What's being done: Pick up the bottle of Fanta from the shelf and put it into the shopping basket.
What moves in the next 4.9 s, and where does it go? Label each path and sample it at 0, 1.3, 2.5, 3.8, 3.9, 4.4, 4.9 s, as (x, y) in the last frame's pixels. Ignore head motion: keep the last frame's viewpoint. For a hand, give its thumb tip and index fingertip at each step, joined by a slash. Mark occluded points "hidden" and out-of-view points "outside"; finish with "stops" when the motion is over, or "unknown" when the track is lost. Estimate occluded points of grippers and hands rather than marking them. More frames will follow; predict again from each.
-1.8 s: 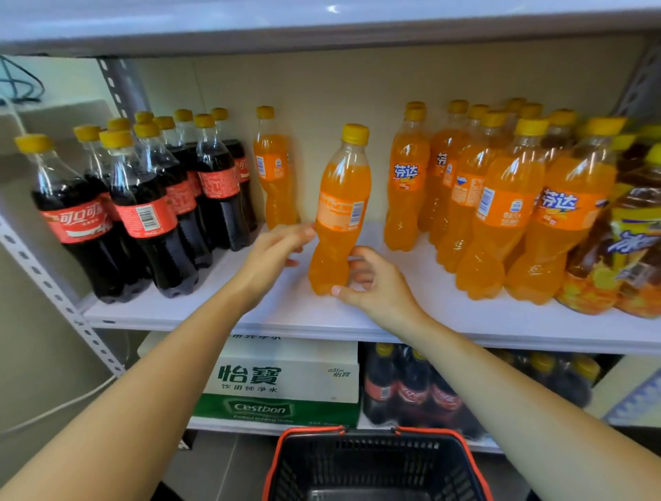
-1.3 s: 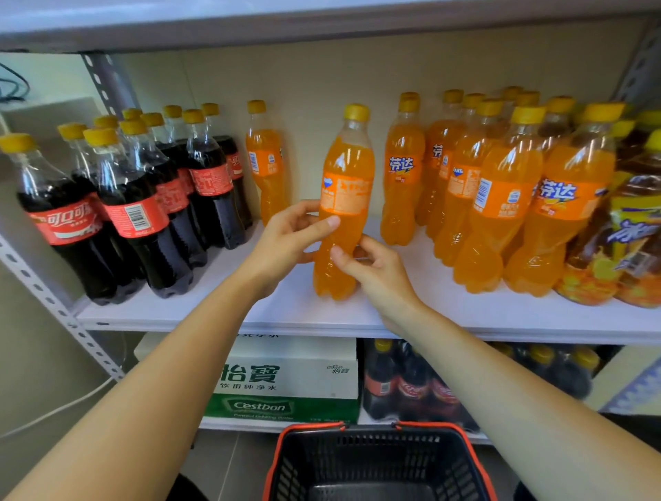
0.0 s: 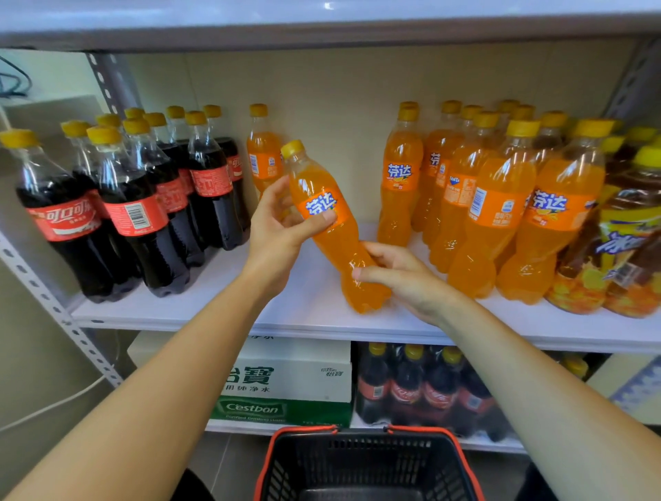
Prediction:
orange Fanta bottle: (333, 227) (368, 227) (374, 210) (334, 229) (337, 225) (375, 211) (413, 192)
left hand: (329, 219)/(297, 183) (343, 176)/(346, 149) (334, 209)/(341, 191) (339, 292)/(325, 244) (339, 297)/(328, 248) (311, 250)/(315, 242) (286, 208)/(261, 185)
right hand: (349, 272)/(339, 255) (356, 256)/(363, 200) (373, 251)/(373, 224) (340, 247)/(329, 244) (343, 249)/(333, 243) (364, 252)/(372, 227) (392, 230)/(416, 202)

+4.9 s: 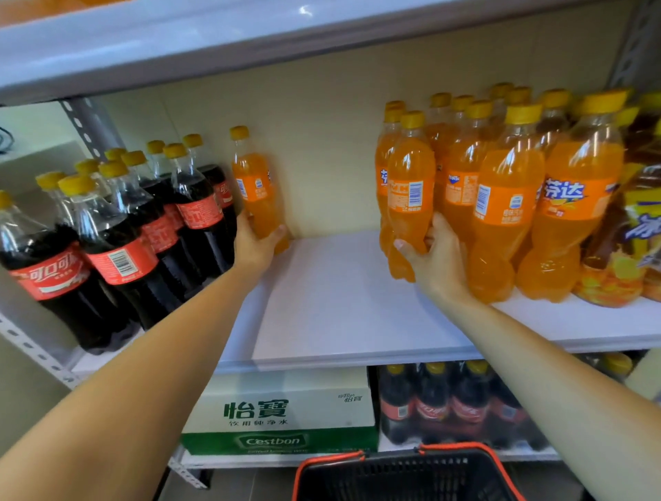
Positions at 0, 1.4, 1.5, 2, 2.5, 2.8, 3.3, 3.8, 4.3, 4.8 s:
orange Fanta bottle: (410, 198) (423, 215) stops
orange Fanta bottle: (257, 191) (354, 246) (348, 246) (317, 255) (321, 253) (328, 259) (333, 268) (339, 269) (341, 241) (349, 237)
left hand: (281, 228)/(252, 208) (310, 265)/(326, 279) (308, 253)/(318, 243) (321, 234)/(294, 220) (334, 254)/(296, 217) (316, 235)/(280, 181) (284, 235)/(255, 194) (256, 217)/(278, 199) (316, 275)/(304, 229) (338, 319)/(326, 266)
right hand: (394, 239)/(416, 205) (349, 284)/(362, 258) (351, 283)/(356, 258) (337, 307)/(352, 262) (345, 297)/(355, 253) (339, 288)/(349, 231) (351, 309)/(348, 243) (358, 301)/(359, 255) (349, 298)/(346, 267) (344, 261)/(331, 266)

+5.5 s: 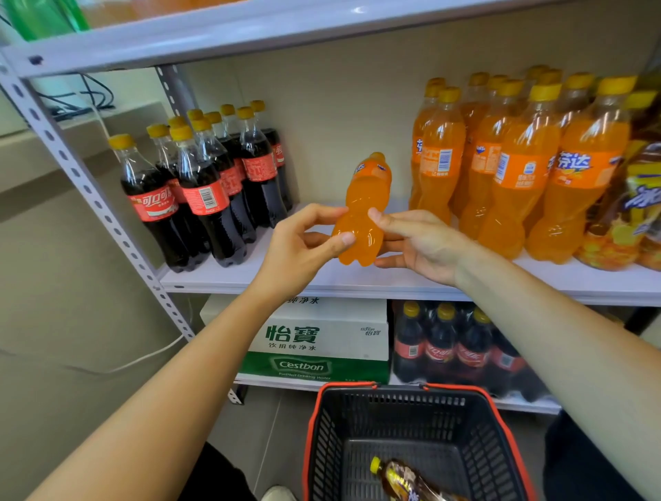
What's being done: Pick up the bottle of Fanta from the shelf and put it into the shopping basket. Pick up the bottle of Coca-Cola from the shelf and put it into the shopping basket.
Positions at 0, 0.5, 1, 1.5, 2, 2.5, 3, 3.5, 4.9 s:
orange Fanta bottle: (366, 207) (380, 202) (431, 188) (437, 180) stops
Coca-Cola bottle: (207, 198) (207, 198) (207, 198) (214, 200) (308, 216) (386, 241) (361, 274) (347, 256) (361, 301)
left hand: (351, 235)/(346, 215) (360, 271)/(362, 242) (245, 234)/(223, 232) (245, 245)/(216, 231) (321, 273)/(314, 254) (372, 286)/(373, 275) (339, 247)/(346, 229) (323, 232)/(323, 205) (349, 252)/(340, 221)
right hand: (368, 210)/(355, 231) (374, 240)/(367, 230) (413, 248)/(431, 216) (423, 241)/(443, 217) (377, 248)/(380, 231) (393, 243)/(386, 237) (375, 267)/(360, 263) (360, 293)/(358, 275) (353, 326)/(356, 282)

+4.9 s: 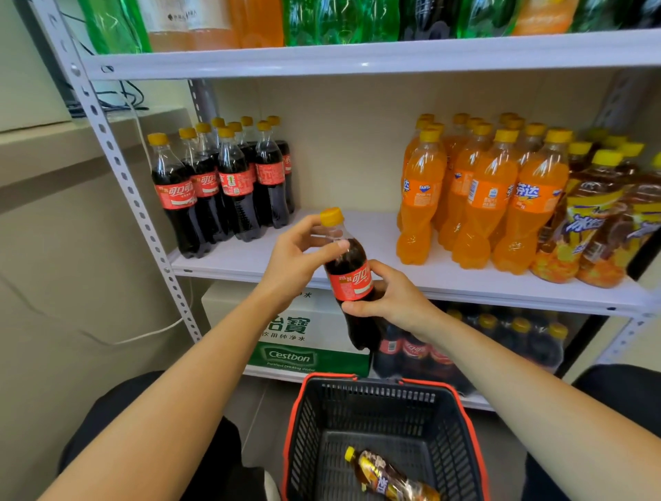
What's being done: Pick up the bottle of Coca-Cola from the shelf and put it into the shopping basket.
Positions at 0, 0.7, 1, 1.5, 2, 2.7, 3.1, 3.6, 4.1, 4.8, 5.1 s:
Coca-Cola bottle: (352, 284) (359, 287) (355, 282) (354, 259) (337, 244) (329, 243) (331, 220) (348, 197) (359, 185) (375, 174) (377, 169)
Coca-Cola bottle: (237, 183) (237, 183) (237, 183) (237, 183) (237, 183) (237, 183) (237, 183) (237, 183) (238, 184) (280, 192) (287, 193)
left hand: (346, 244)/(340, 220) (319, 227)/(332, 213) (326, 236)/(323, 200) (348, 295)/(335, 232) (326, 290)/(323, 250) (323, 290)/(315, 246) (319, 270)/(314, 245) (270, 225)/(257, 213) (253, 216)/(230, 204) (288, 230)/(277, 215) (293, 232)/(285, 216)
right hand: (343, 308)/(348, 273) (351, 310)/(357, 270) (347, 300)/(348, 269) (348, 255)/(346, 257) (342, 255)/(334, 252) (332, 249)/(333, 245) (327, 250)/(342, 209) (337, 226)/(357, 193) (351, 219)/(371, 195) (350, 227)/(360, 214) (353, 225)/(364, 208)

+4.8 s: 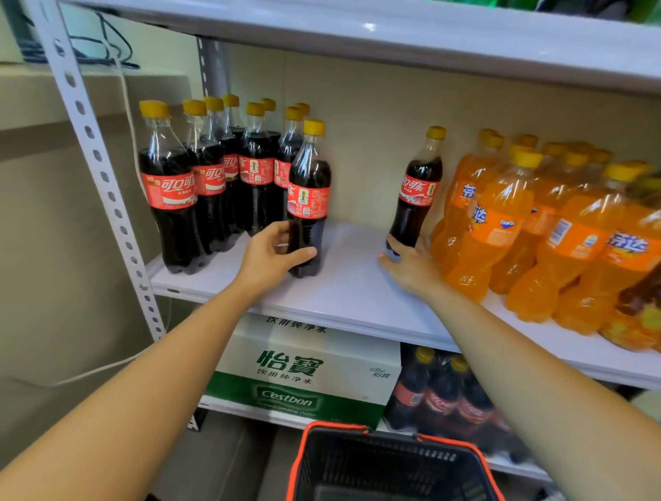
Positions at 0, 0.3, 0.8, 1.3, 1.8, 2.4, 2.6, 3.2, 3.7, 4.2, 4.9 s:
Coca-Cola bottle: (418, 192) (417, 186) (416, 182) (434, 183) stops
Coca-Cola bottle: (308, 201) (318, 204) (329, 211) (350, 214) (385, 248) (394, 254) (394, 254) (399, 248) (393, 248) (404, 242) (427, 255)
left hand: (311, 251)/(297, 229) (319, 255)/(308, 231) (329, 263)/(319, 240) (363, 266)/(345, 235) (366, 248)/(356, 236) (374, 258)/(344, 235) (375, 252)/(345, 225) (374, 261)/(344, 216) (366, 247)/(346, 223) (395, 254)/(366, 200) (418, 199)/(415, 191)
right hand: (380, 252)/(391, 235) (381, 248)/(392, 228) (379, 247)/(391, 224) (360, 306)/(368, 259) (403, 315)/(417, 290) (434, 306)/(429, 282) (433, 309)/(432, 275) (445, 301)/(441, 270) (440, 299)/(437, 269) (404, 299)/(422, 247) (395, 293)/(412, 238)

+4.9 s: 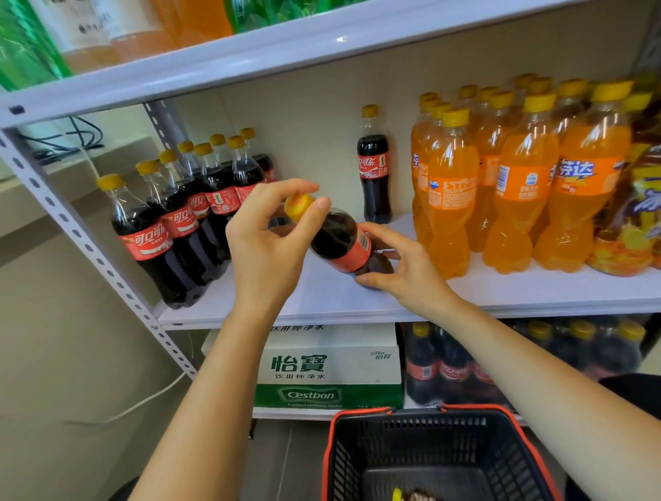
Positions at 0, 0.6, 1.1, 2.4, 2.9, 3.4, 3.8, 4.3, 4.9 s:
Coca-Cola bottle: (343, 244) (348, 238) (354, 223) (336, 241) (355, 209) (364, 184) (372, 177) stops
Coca-Cola bottle: (249, 186) (249, 186) (249, 186) (249, 186) (249, 186) (253, 195) (261, 195) (295, 211) (336, 235)
left hand: (317, 197)/(313, 190) (304, 207)/(301, 183) (335, 242)/(324, 203) (335, 291)/(332, 250) (288, 257)/(289, 246) (275, 225)/(243, 217) (281, 226)/(255, 216) (308, 250)/(295, 233) (292, 227)/(305, 226)
right hand: (357, 280)/(356, 225) (358, 275)/(358, 214) (361, 270)/(363, 237) (343, 254)/(334, 244) (348, 258)/(363, 219) (361, 225)/(380, 195) (369, 219)/(388, 189) (339, 276)/(351, 238) (335, 280)/(339, 251)

